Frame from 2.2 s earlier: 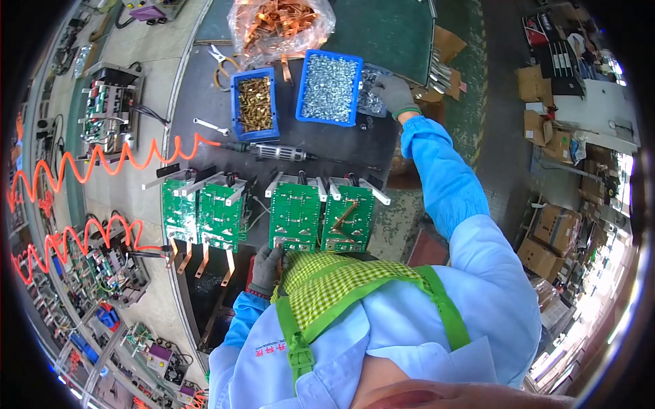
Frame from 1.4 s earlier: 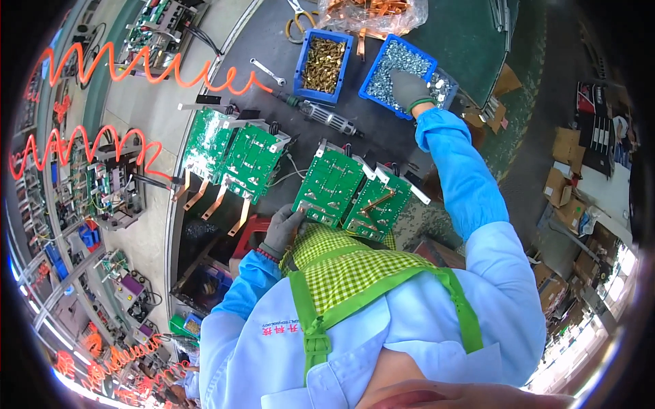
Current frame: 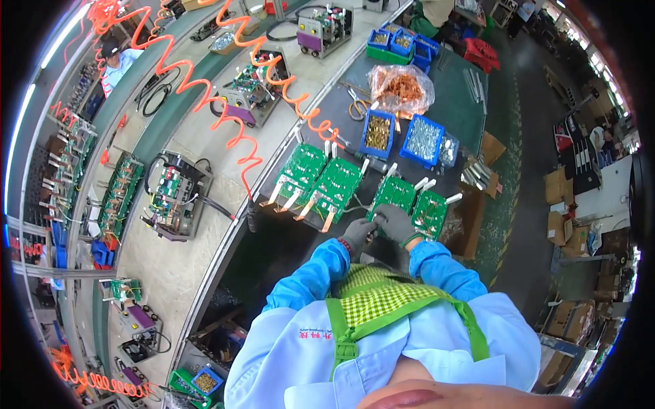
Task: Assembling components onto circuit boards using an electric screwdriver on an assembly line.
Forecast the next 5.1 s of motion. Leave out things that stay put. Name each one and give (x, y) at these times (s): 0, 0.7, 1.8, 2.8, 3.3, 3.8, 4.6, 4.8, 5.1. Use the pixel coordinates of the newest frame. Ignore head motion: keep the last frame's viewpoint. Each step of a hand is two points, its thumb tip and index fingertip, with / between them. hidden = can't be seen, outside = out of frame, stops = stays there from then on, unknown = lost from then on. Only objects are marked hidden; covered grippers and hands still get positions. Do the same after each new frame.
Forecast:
left hand: (376, 225)/(378, 228) (374, 222)/(377, 224) (369, 232)/(368, 228) (370, 226)/(375, 223) (368, 238)/(371, 235) (368, 231)/(371, 230) (388, 250)/(390, 249) (386, 243)/(388, 244) (384, 233)/(387, 233)
right hand: (375, 221)/(377, 215) (377, 216)/(377, 213) (371, 221)/(372, 217) (372, 219)/(377, 213) (371, 224)/(378, 216) (374, 229)/(377, 223) (429, 229)/(431, 227) (432, 230)/(433, 226) (435, 228)/(438, 224)

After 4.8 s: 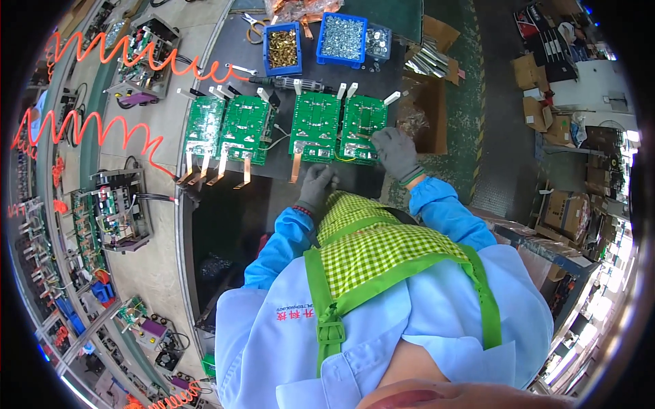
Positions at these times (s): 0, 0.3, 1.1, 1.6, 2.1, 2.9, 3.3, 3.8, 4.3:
bent copper strip: (364, 137) (370, 136) (330, 161) (328, 158) (327, 155) (333, 173) hidden hidden hidden
left hand: (329, 168)/(332, 167) (323, 157)/(326, 156) (323, 158)/(331, 155) (336, 168)/(335, 157) (336, 171)/(338, 158) (330, 153)/(334, 160) (321, 165)/(325, 170) (318, 171)/(319, 173) (318, 170)/(320, 171)
right hand: (376, 142)/(377, 137) (378, 140)/(381, 135) (353, 179)/(348, 174) (339, 184)/(336, 180) (338, 183)/(333, 177) (377, 84)/(379, 73) (378, 50)/(378, 44) (378, 40)/(377, 38) (361, 36)/(359, 31)

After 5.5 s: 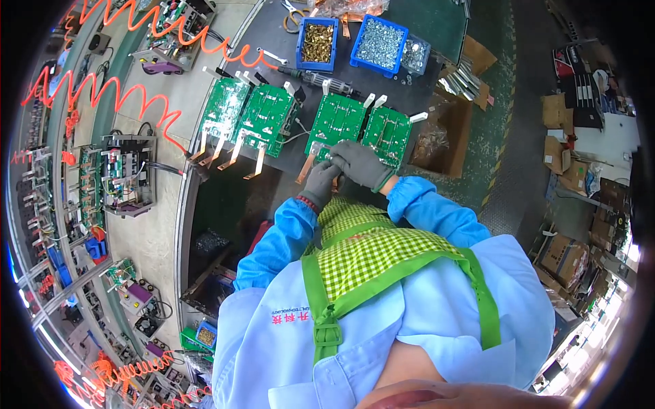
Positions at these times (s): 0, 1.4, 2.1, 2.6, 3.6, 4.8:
left hand: (341, 169)/(343, 170) (342, 169)/(345, 167) (345, 168)/(349, 168) (346, 170)/(346, 170) (343, 168)/(346, 167) (324, 204)/(323, 198)
right hand: (337, 162)/(332, 152) (345, 162)/(342, 156) (345, 160)/(345, 153) (343, 161)/(342, 154) (343, 167)/(348, 155) (451, 85)/(451, 83)

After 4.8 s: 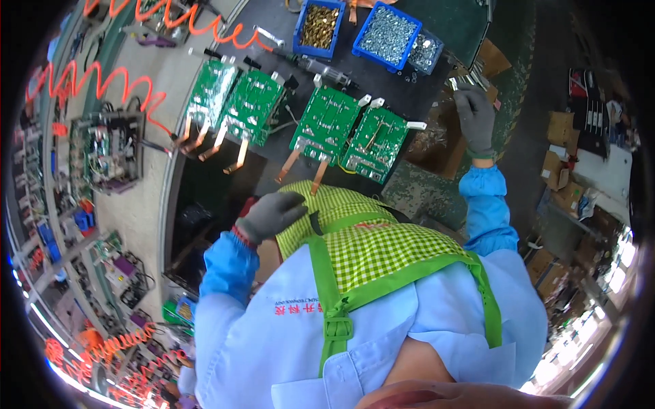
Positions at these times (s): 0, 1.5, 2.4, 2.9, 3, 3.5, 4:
bent copper strip: hidden hidden hidden outside outside outside (385, 117)
left hand: (304, 205)/(304, 197) (309, 17)/(309, 16) (300, 207)/(314, 209) (326, 218)/(336, 217) (327, 219)/(336, 218) (331, 200)/(339, 199) (349, 180)/(349, 177)
right hand: (456, 95)/(456, 92) (438, 77)/(438, 72) (347, 19)/(344, 12) (354, 11)/(350, 10) (354, 7)/(348, 5) outside (399, 129)/(386, 122)

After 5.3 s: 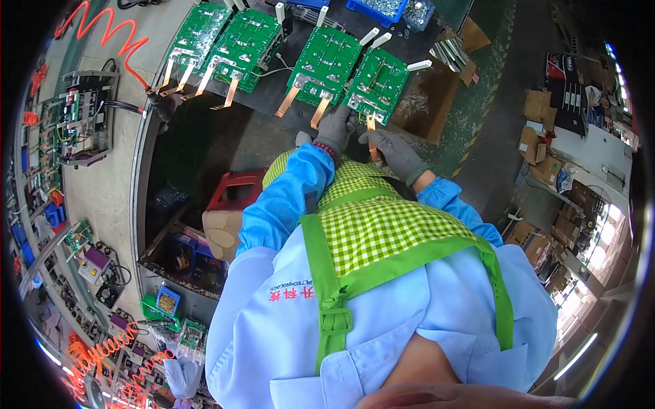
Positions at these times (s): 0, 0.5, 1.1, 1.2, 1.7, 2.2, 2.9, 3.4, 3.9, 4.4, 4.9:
bent copper strip: (372, 137) (358, 121) (355, 124) (353, 120) (348, 111) hidden hidden hidden hidden (350, 117) (353, 122)
left hand: (347, 105)/(351, 110) (344, 110)/(352, 113) (356, 110)/(360, 113) (355, 111)/(357, 114) (344, 116)/(346, 126) (340, 122)/(343, 132) (347, 120)/(348, 128) (351, 114)/(352, 123) (354, 111)/(357, 117) stops
right hand: (374, 134)/(365, 142) (357, 127)/(352, 136) (353, 122)/(348, 132) (354, 130)/(351, 138) (430, 18)/(428, 12) (412, 15)/(412, 13) (383, 1)/(378, 2) (400, 69)/(395, 60) (361, 104)/(360, 101) (368, 109)/(356, 98) (360, 101)/(353, 89)

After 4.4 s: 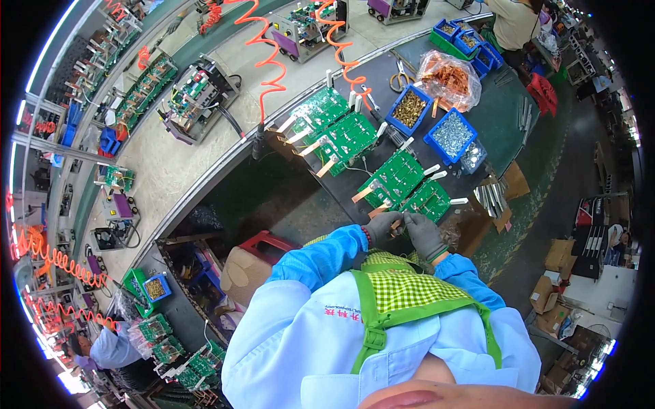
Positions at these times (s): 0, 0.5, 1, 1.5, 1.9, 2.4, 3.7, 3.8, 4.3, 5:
bent copper strip: (429, 199) (429, 199) (429, 199) (429, 199) (429, 199) (429, 199) (429, 199) (429, 199) (425, 211) (436, 245)
left hand: (403, 219)/(405, 225) (401, 222)/(401, 227) (394, 231)/(400, 227) (395, 232)/(400, 230) (401, 224)/(401, 228) (400, 224)/(404, 225) (396, 225)/(396, 229) (386, 226)/(389, 229) (400, 255)/(401, 254) (405, 231)/(409, 233)
right hand: (411, 225)/(406, 213) (407, 216)/(406, 206) (405, 218)/(403, 211) (403, 220)/(404, 216) (404, 218)/(406, 215) (403, 217)/(407, 213) (413, 226)/(416, 219) (427, 213)/(428, 206) (433, 210)/(435, 205) (438, 249)/(438, 248)

